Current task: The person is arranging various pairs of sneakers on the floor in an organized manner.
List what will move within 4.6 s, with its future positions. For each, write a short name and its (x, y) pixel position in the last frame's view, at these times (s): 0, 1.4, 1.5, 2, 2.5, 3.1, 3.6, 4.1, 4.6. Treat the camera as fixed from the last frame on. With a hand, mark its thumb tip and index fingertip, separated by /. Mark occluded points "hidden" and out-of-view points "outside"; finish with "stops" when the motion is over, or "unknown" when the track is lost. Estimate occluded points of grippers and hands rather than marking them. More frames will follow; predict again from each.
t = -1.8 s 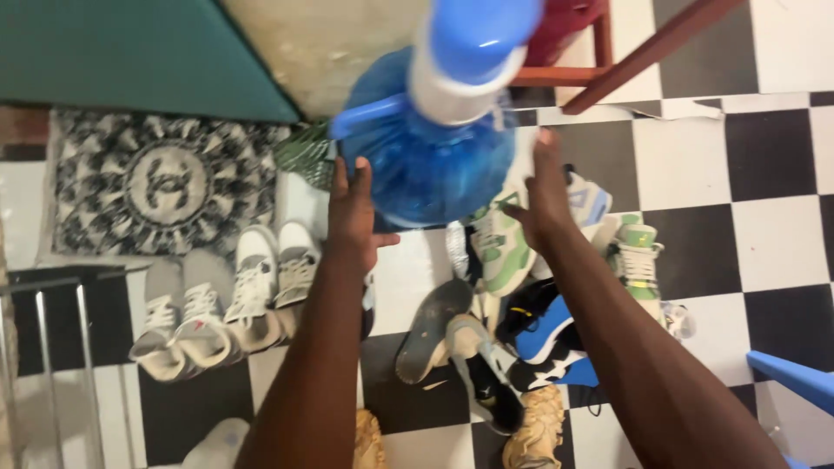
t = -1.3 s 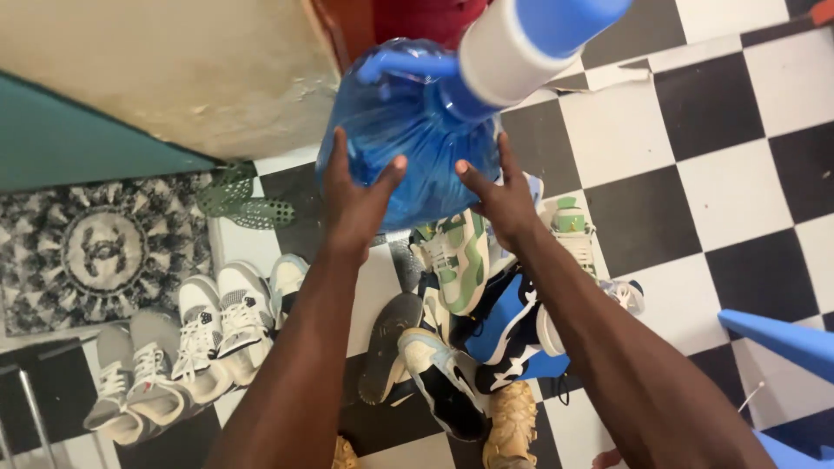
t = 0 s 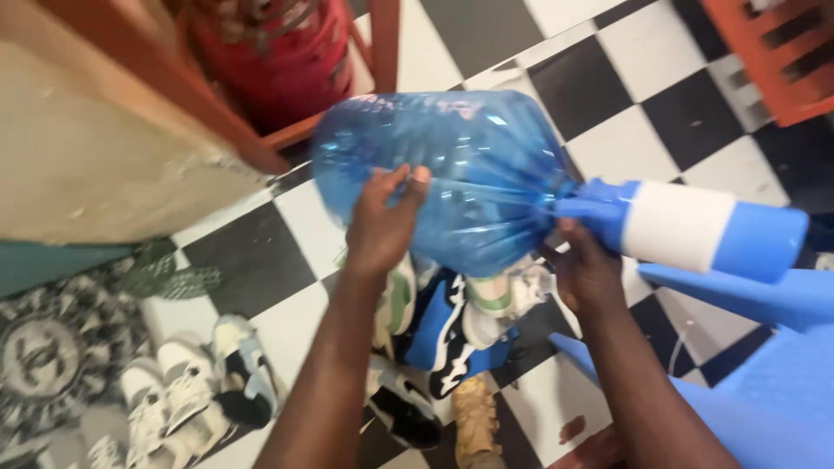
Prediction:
large blue water jug with pump: (450, 180) (517, 112) stops
light blue, cream and black sneaker: (401, 406) (401, 406) (401, 406) (401, 406) (401, 406) (401, 406) (364, 394) (314, 375) (273, 330)
navy and cream sneaker: (338, 384) (338, 384) (338, 384) (338, 384) (338, 384) (331, 434) (350, 448) (388, 464) (388, 464)
left hand: (424, 173)/(404, 167) (437, 208)/(415, 205) (404, 257)/(387, 253) (313, 424)/(306, 412) (317, 439)/(317, 431) (338, 439)/(304, 423) (357, 454)/(312, 461) (313, 416)/(291, 411) (285, 377)/(265, 370)
right hand: (569, 226)/(578, 207) (530, 169)/(577, 136) (495, 220)/(533, 185) (397, 374)/(413, 336) (355, 420)/(354, 430) outside/(343, 464) (366, 423)/(378, 381) (340, 409)/(331, 388) (294, 372)/(301, 341)

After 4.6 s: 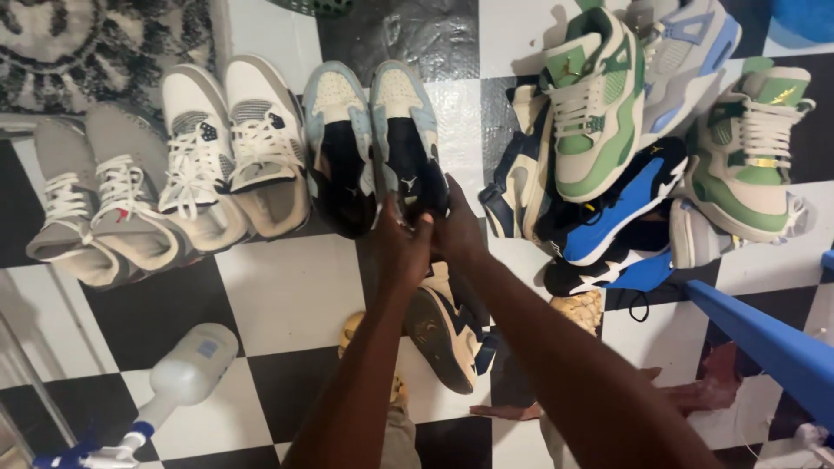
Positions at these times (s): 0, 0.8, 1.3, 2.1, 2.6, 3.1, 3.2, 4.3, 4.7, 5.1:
light blue, cream and black sneaker: (407, 141) (437, 172) stops
green and white sneaker: (593, 107) (586, 108) (620, 120) (386, 334) (341, 360) (287, 361) (281, 370) (267, 318) (265, 327) (249, 363)
white spray bottle with blue trigger: (182, 378) (182, 378) (182, 378) (182, 378) (182, 378) (212, 393) (224, 378) (228, 435) outside outside
left hand: (430, 216)/(393, 191) (498, 239)/(489, 222) (530, 257)/(503, 231) (296, 450)/(300, 423) outside/(334, 468) outside outside/(159, 462) outside outside outside/(156, 462)
right hand: (423, 213)/(448, 175) (594, 186)/(618, 174) (686, 191)/(676, 176) (432, 399)/(408, 292) outside/(282, 468) (256, 466)/(248, 405) (249, 462)/(237, 402) (276, 372)/(235, 329) (248, 362)/(226, 344) (239, 377)/(205, 338)

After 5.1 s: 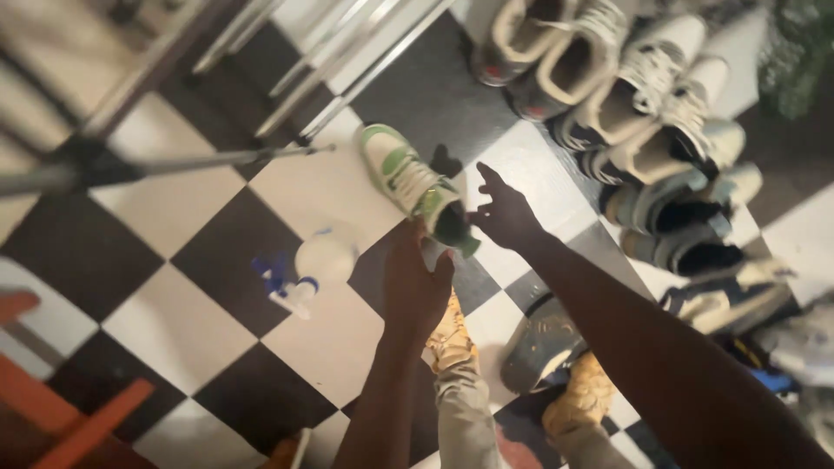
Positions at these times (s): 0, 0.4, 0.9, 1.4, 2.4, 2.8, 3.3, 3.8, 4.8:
green and white sneaker: (805, 395) (805, 395) (805, 395) (825, 418) outside outside outside outside (761, 302)
left hand: (447, 253)/(421, 218) (581, 278)/(566, 230) outside outside outside outside outside outside (773, 375)/(753, 317)
right hand: (467, 215)/(479, 161) (621, 276)/(654, 247) (774, 417)/(788, 409) (815, 461)/(797, 456) outside outside outside outside (777, 398)/(762, 374)

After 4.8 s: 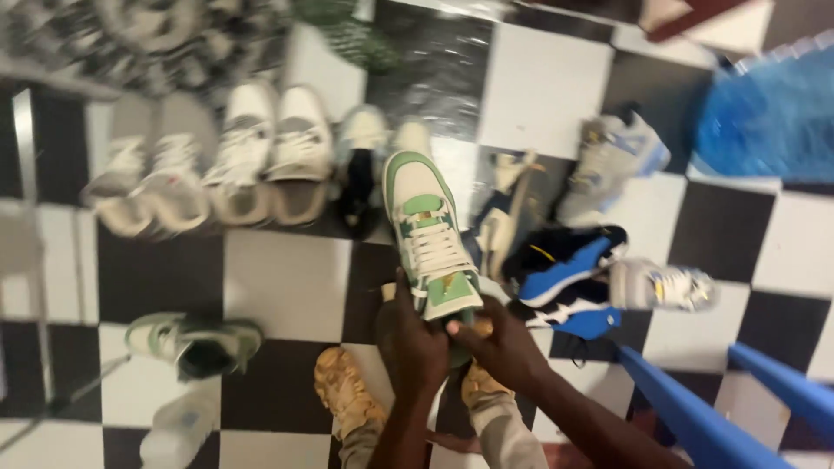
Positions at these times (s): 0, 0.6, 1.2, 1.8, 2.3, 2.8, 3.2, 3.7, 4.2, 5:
navy and cream sneaker: (423, 328) (423, 328) (423, 328) (423, 328) (423, 328) (423, 328) (423, 328) (423, 328) (441, 309) (429, 324)
green and white sneaker: (193, 344) (193, 344) (249, 291) (225, 302) (256, 281) (215, 325) stops
green and white sneaker: (430, 241) (291, 254) (265, 249) (240, 258) (238, 245) (218, 282) stops
left hand: (437, 310)/(398, 270) (266, 338)/(244, 334) (298, 303)/(289, 290) (256, 308)/(259, 303) (299, 310)/(296, 304) (277, 331)/(265, 332) (359, 297)/(338, 285) (484, 268)/(460, 252) (450, 289)/(408, 272) (407, 315)/(396, 305)
right hand: (455, 327)/(469, 302) (345, 302)/(343, 291) (321, 283)/(304, 245) (271, 285)/(277, 244) (278, 285)/(264, 240) (304, 286)/(323, 251) (425, 273)/(447, 244) (537, 279)/(559, 261) (480, 293)/(481, 282) (435, 311)/(438, 294)

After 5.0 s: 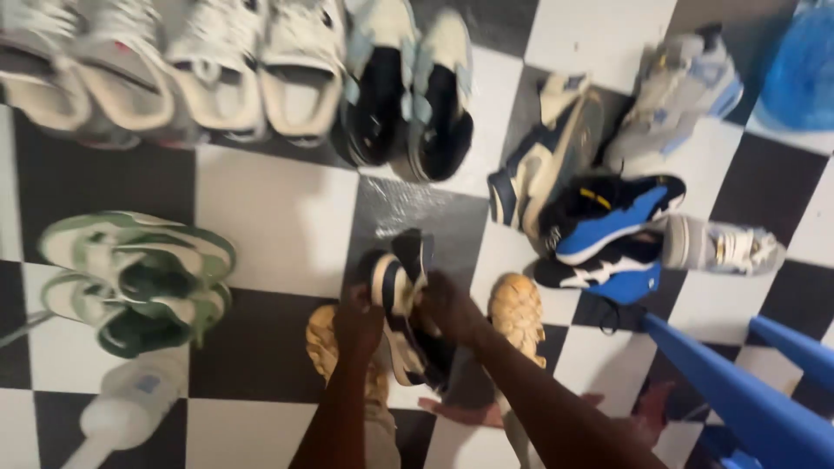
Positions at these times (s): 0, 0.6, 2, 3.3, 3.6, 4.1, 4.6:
navy and cream sneaker: (410, 313) (359, 304) (109, 155) (148, 188) stops
navy and cream sneaker: (547, 159) (547, 159) (547, 159) (539, 158) (536, 149) (514, 195) (365, 316)
left hand: (383, 301)/(369, 287) (364, 318)/(345, 316) (174, 210)/(126, 200) (522, 204)/(510, 193) (500, 212)/(492, 202) (449, 232)/(412, 221) (365, 375)/(369, 364)
right hand: (420, 299)/(423, 277) (359, 306)/(359, 272) (205, 181)/(210, 183) (548, 149)/(574, 132) (534, 142)/(587, 131) (533, 184)/(528, 152) (387, 291)/(371, 262)

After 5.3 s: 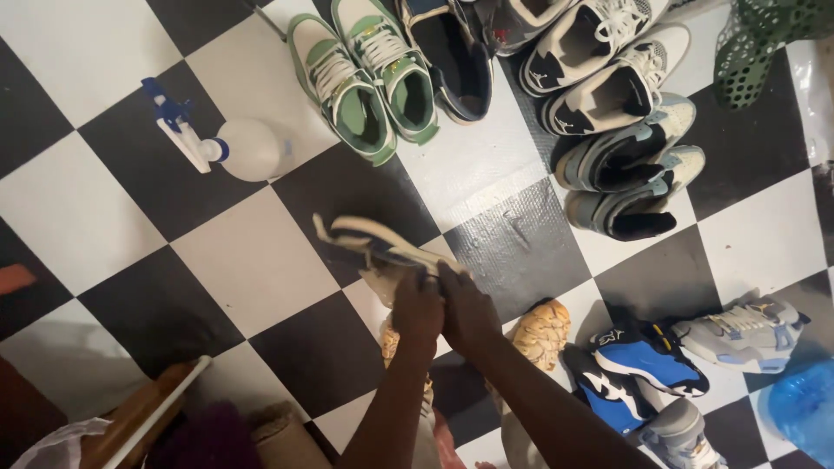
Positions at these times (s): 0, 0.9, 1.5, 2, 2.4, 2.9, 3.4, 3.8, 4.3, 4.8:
navy and cream sneaker: (391, 261) (508, 157) (510, 124) (495, 162) stops
blue and black sneaker: (645, 357) (645, 357) (645, 357) (645, 357) (645, 357) (664, 358) (669, 351) (597, 283) (434, 202) (427, 157)
left hand: (424, 277)/(420, 267) (464, 250)/(458, 234) (488, 229)/(479, 214) (605, 279)/(579, 240) (641, 341)/(648, 315) (640, 363)/(642, 330) (637, 348)/(622, 313) (533, 307)/(525, 297) (402, 257)/(386, 248) (388, 190)/(379, 190)
right hand: (436, 303)/(442, 263) (529, 228)/(544, 207) (547, 182)/(538, 171) (597, 255)/(560, 237) (689, 368)/(657, 330) (657, 362)/(633, 366) (660, 354)/(661, 358) (578, 317)/(624, 297) (441, 232)/(441, 224) (435, 192)/(442, 173)

